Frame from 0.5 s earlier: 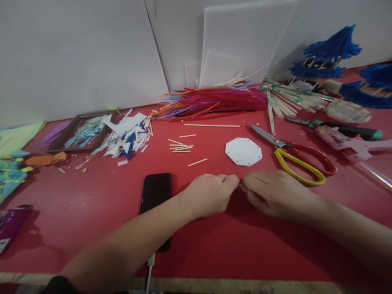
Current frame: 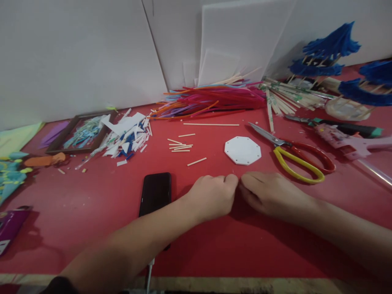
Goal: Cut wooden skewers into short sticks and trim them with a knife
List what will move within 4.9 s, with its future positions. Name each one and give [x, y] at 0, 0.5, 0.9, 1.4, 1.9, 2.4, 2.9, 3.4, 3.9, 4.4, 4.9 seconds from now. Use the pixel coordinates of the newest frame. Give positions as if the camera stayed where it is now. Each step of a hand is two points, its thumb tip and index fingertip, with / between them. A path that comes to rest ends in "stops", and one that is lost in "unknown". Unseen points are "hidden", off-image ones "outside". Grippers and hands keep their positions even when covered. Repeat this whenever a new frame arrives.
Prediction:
long wooden skewer: [211, 124] [211, 124] [211, 124] [209, 124] [229, 89] [277, 146] [255, 146] [271, 139] [288, 135] [295, 203] [306, 139]
short wooden stick: [238, 182] [232, 165] [234, 161] [226, 164] [206, 160] [188, 155] stops
short wooden stick: hidden hidden hidden hidden hidden hidden hidden hidden [243, 178] [240, 164] [237, 152]
left hand: [221, 188]/[226, 187] [230, 166]/[232, 174] [231, 173]/[238, 176] [223, 164]/[229, 166] [189, 148]/[195, 146] [170, 143]/[174, 143] [180, 146]/[182, 149] [185, 145]/[186, 150] [232, 177]/[236, 174] [227, 170]/[225, 171] [277, 263]/[268, 212]
right hand: [242, 184]/[248, 197] [243, 155]/[239, 158] [184, 136]/[184, 139] [213, 129]/[215, 126] [231, 105]/[219, 107] [269, 147]/[260, 159] [246, 166]/[255, 184] [249, 161]/[249, 173] [240, 164]/[237, 160] [235, 171]/[233, 167] [248, 147]/[250, 147]

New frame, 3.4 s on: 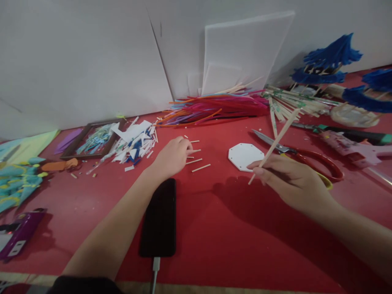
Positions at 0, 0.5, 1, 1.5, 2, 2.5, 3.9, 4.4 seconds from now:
long wooden skewer: [273, 147] [289, 144] [298, 211] [308, 147] [299, 149] stops
short wooden stick: hidden [248, 184] [244, 171] [241, 159] stops
left hand: [190, 151]/[191, 156] [237, 184]/[240, 181] [231, 177]/[230, 177] [286, 275]/[275, 220] [258, 244]/[247, 186] [237, 221]/[223, 177] [150, 146]/[151, 146] [159, 140]/[160, 136]
right hand: [253, 168]/[254, 180] [245, 171]/[241, 167] [240, 178]/[237, 174] [252, 154]/[254, 154] [246, 155]/[250, 155] [247, 155]/[250, 156] [247, 155]/[250, 156] [250, 154]/[252, 155]

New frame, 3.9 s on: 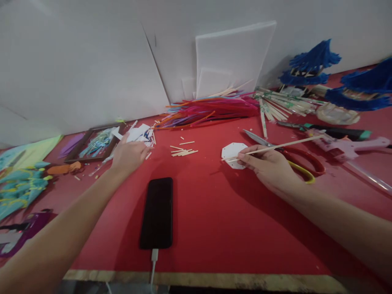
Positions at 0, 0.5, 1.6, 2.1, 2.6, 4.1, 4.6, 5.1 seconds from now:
long wooden skewer: [276, 147] [275, 147] [237, 154] [232, 147] [237, 164] [232, 147] [237, 147] [261, 163]
short wooden stick: [232, 161] [233, 160] hidden hidden hidden hidden hidden [230, 182]
left hand: [149, 148]/[150, 148] [157, 142]/[158, 139] [224, 179]/[227, 162] [223, 178]/[226, 163] [225, 183]/[224, 173] [230, 180]/[224, 180] [230, 181]/[226, 180] [232, 184]/[231, 183]
right hand: [237, 154]/[241, 155] [239, 153]/[242, 154] [227, 176]/[224, 175] [224, 176]/[223, 178] [223, 178]/[222, 182] [281, 165]/[296, 167] unknown

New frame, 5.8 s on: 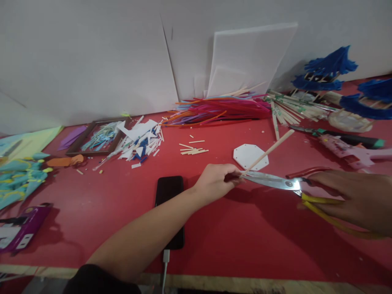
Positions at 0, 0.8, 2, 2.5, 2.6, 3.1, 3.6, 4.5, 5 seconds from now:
scissors with red and yellow handles: [303, 188] [299, 184] hidden hidden hidden [291, 182] [291, 181] [294, 159] [275, 171]
long wooden skewer: [267, 153] [269, 154] [273, 156] [269, 155] [271, 156] [273, 158] [272, 151] [308, 109] [313, 117]
short wooden stick: [241, 179] hidden hidden hidden hidden hidden hidden [204, 157] [203, 156]
left hand: [242, 182]/[243, 182] [240, 183]/[242, 183] [243, 183]/[243, 177] [239, 184]/[240, 177] [239, 184]/[240, 177] [241, 183]/[240, 174] [245, 184]/[239, 174] [199, 160]/[201, 160] [238, 155]/[237, 156]
right hand: [322, 195]/[302, 197] [310, 189]/[300, 193] unknown

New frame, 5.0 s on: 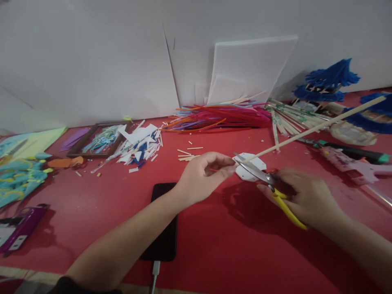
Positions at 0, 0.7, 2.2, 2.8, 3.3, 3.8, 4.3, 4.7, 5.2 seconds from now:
scissors with red and yellow handles: [272, 185] [265, 195] [259, 192] [259, 192] [260, 193] [259, 195] [261, 196] stops
long wooden skewer: [312, 130] [301, 163] [280, 161] [298, 168] [302, 180] [310, 186] [314, 187] [321, 189] [324, 190]
left hand: [234, 166]/[233, 166] [246, 191]/[238, 186] [239, 189]/[230, 187] [237, 185]/[236, 186] [235, 187]/[235, 188] [242, 187]/[236, 189] [244, 189]/[239, 190] [246, 190]/[243, 193] [249, 190]/[241, 195]
right hand: [260, 183]/[274, 190] [253, 194]/[263, 193] [259, 194]/[261, 192] [256, 194]/[256, 187] [259, 193]/[264, 193] [258, 192]/[266, 196] [258, 195]/[266, 197] [261, 196]/[268, 198] [255, 197]/[268, 200]

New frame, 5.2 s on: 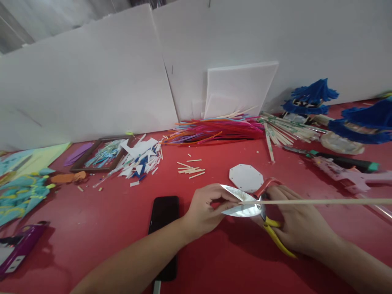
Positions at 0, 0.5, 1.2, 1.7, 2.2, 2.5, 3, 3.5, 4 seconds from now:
scissors with red and yellow handles: [262, 211] [261, 210] [262, 211] [266, 212] [262, 210] [263, 211] [265, 213] [266, 214] [257, 203]
long wooden skewer: [315, 202] [311, 198] [313, 202] [298, 186] [290, 192] [292, 194] [310, 198] [302, 190] [254, 161]
left hand: [246, 203]/[241, 207] [244, 202]/[239, 206] [245, 202]/[242, 207] [246, 210]/[242, 209] [243, 208]/[241, 208] [245, 210]/[241, 209] [246, 205]/[243, 212] [246, 209]/[242, 212] [248, 202]/[233, 201]
right hand: [255, 209]/[268, 212] [257, 209]/[271, 212] [260, 210]/[269, 211] [270, 208]/[269, 211] [266, 209]/[265, 207] [265, 214]/[268, 211] [263, 214]/[270, 214] [267, 217]/[268, 213] [248, 210]/[252, 198]

